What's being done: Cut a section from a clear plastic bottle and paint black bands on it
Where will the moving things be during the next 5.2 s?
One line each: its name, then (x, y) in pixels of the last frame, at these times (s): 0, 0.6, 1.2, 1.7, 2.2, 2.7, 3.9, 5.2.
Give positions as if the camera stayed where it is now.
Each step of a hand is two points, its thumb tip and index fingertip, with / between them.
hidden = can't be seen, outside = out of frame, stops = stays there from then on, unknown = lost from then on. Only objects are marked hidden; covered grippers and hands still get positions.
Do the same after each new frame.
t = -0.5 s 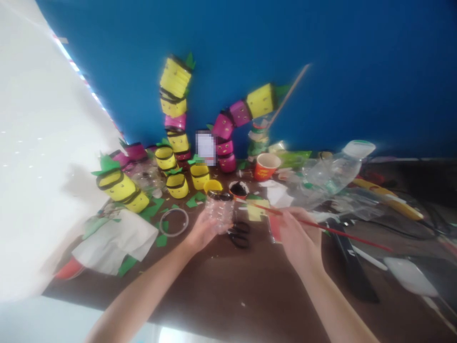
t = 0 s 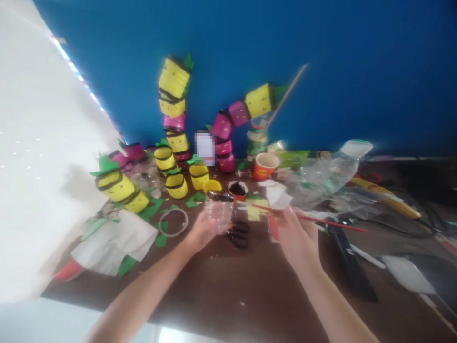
long red paintbrush: (294, 216) (295, 215) (294, 220) (295, 218) (292, 215) (298, 214) (315, 237) (310, 238)
left hand: (215, 220)/(223, 204) (212, 220)/(224, 206) (207, 211)/(224, 209) (204, 208)/(222, 209) (202, 207)/(220, 208) (206, 211)/(220, 207) (216, 220)/(219, 203) (217, 222)/(222, 205)
right hand: (285, 205)/(281, 212) (285, 203)/(281, 209) (282, 212)/(278, 213) (283, 211)/(280, 211) (287, 208)/(278, 209) (292, 206)/(285, 207) (286, 220)/(278, 216) (277, 222)/(269, 218)

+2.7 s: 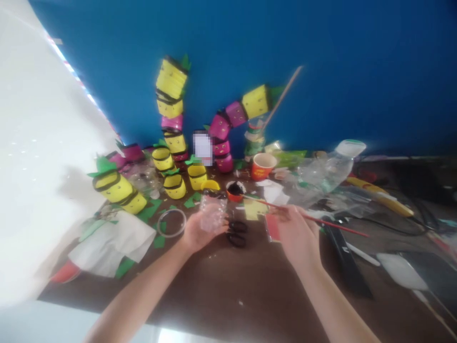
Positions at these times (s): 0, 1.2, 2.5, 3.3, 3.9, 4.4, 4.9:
long red paintbrush: (294, 213) (311, 235) (306, 237) (309, 243) (310, 240) (310, 241) (311, 236)
left hand: (204, 211)/(218, 206) (214, 220)/(217, 203) stops
right hand: (289, 205)/(281, 206) (282, 219)/(275, 215) (274, 222)/(266, 217) (280, 225)/(272, 223) (282, 223)/(273, 219) (282, 224)/(275, 221) (285, 221)/(273, 217)

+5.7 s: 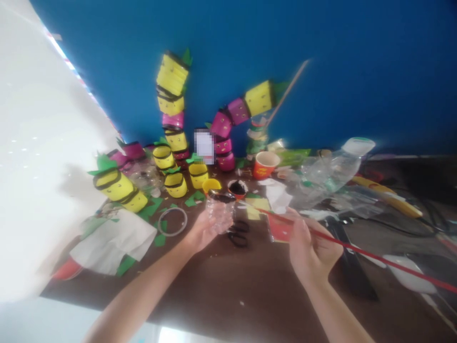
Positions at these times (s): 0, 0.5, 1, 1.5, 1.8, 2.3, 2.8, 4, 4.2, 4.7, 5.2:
long red paintbrush: (320, 235) (313, 242) (309, 239) (310, 239) (319, 237) (311, 238) (313, 236) (306, 241) (310, 240) (314, 249) (299, 261)
left hand: (215, 219)/(223, 205) (214, 218)/(224, 205) (215, 214)/(222, 203) (213, 214)/(221, 204) (211, 209)/(220, 202) (216, 215)/(222, 204) (213, 211)/(222, 203) (222, 219)/(217, 206) (221, 218)/(217, 205) (220, 216)/(215, 201) (222, 217)/(214, 202)
right hand: (294, 220)/(282, 216) (285, 222)/(275, 218) (281, 224)/(270, 217) (280, 221)/(269, 216) (296, 222)/(287, 217) (281, 223)/(271, 217) (284, 221)/(274, 216) (276, 224)/(266, 218) (280, 222)/(269, 216) (283, 228)/(277, 223) (269, 236)/(261, 235)

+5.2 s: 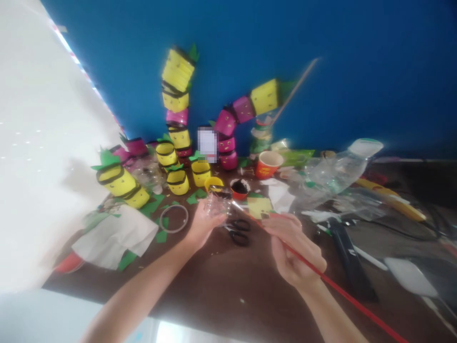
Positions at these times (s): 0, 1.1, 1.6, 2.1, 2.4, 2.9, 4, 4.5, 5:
long red paintbrush: (303, 260) (318, 236) (313, 232) (318, 237) (314, 241) (309, 248) (306, 254) (312, 247) (318, 242)
right hand: (273, 235)/(265, 233) (291, 220)/(281, 215) (286, 216)/(275, 210) (292, 221)/(279, 216) (283, 223)/(272, 216) (274, 227)/(266, 224) (273, 230)/(265, 230) (280, 226)/(270, 221) (286, 224)/(276, 219)

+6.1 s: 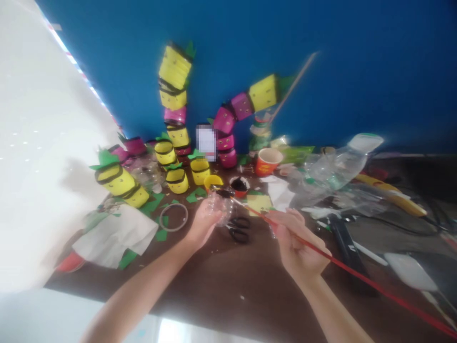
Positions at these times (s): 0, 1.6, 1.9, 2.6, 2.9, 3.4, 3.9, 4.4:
long red paintbrush: (311, 246) (317, 234) (308, 231) (308, 237) (314, 237) (313, 207) (286, 186) (288, 192)
left hand: (221, 212)/(218, 199) (208, 202)/(218, 198) (220, 209)/(217, 195) stops
right hand: (279, 225)/(270, 221) (293, 220)/(284, 214) (283, 217)/(273, 213) (276, 221)/(271, 217) (280, 219)/(274, 215) (280, 193)/(272, 196) (257, 182)/(255, 190) (260, 184)/(255, 190)

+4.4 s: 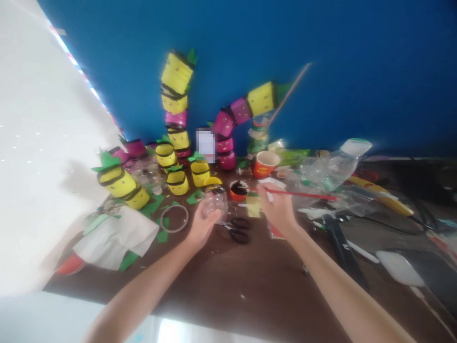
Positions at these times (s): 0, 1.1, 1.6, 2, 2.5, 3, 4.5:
long red paintbrush: (286, 193) hidden hidden hidden (309, 230) (310, 238) (293, 249)
left hand: (221, 210)/(216, 198) (222, 214)/(221, 197) (222, 215)/(222, 199) (225, 218)/(218, 198) (226, 219)/(217, 199) stops

